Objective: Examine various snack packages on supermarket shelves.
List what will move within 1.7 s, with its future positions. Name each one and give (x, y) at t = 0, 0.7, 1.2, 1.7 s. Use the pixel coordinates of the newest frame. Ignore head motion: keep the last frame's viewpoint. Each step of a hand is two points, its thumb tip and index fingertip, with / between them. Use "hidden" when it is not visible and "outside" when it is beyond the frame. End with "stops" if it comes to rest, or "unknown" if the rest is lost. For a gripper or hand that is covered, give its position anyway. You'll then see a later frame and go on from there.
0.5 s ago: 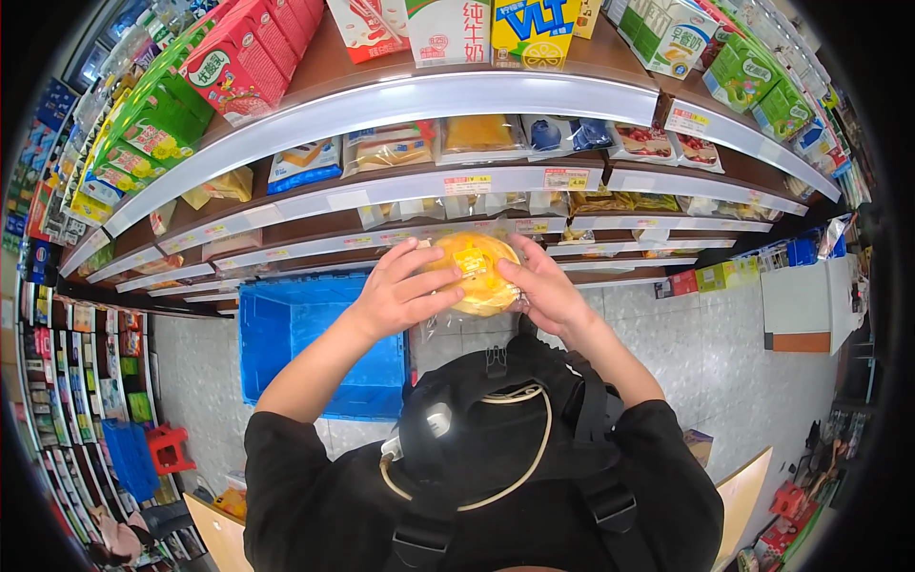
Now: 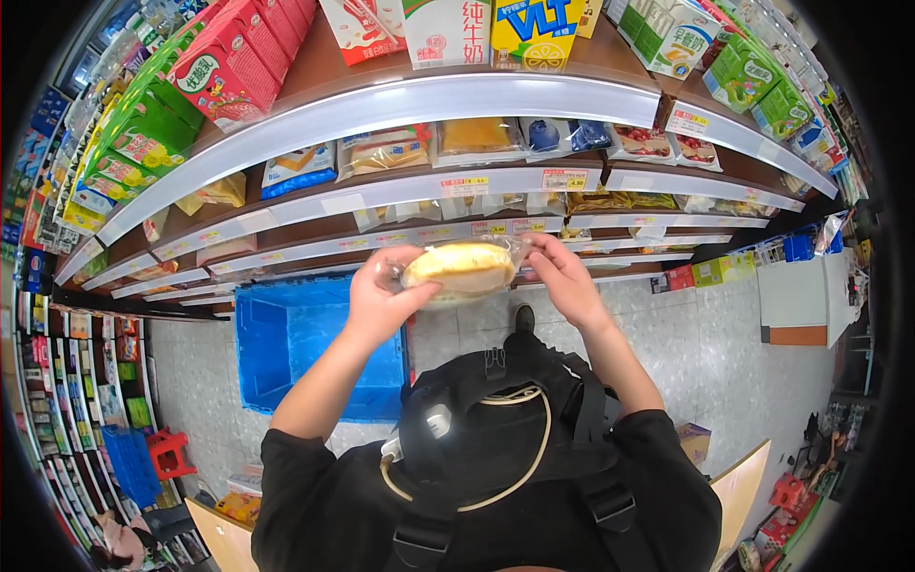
round yellow bun in clear plastic wrapper: (459, 269) (463, 313) (466, 272) (448, 294)
left hand: (433, 284)/(419, 257) (440, 287)/(453, 270) (418, 299)/(429, 292) (423, 323)/(429, 319)
right hand: (534, 254)/(522, 238) (509, 300)/(489, 285) (495, 289)/(494, 262) (468, 293)/(474, 285)

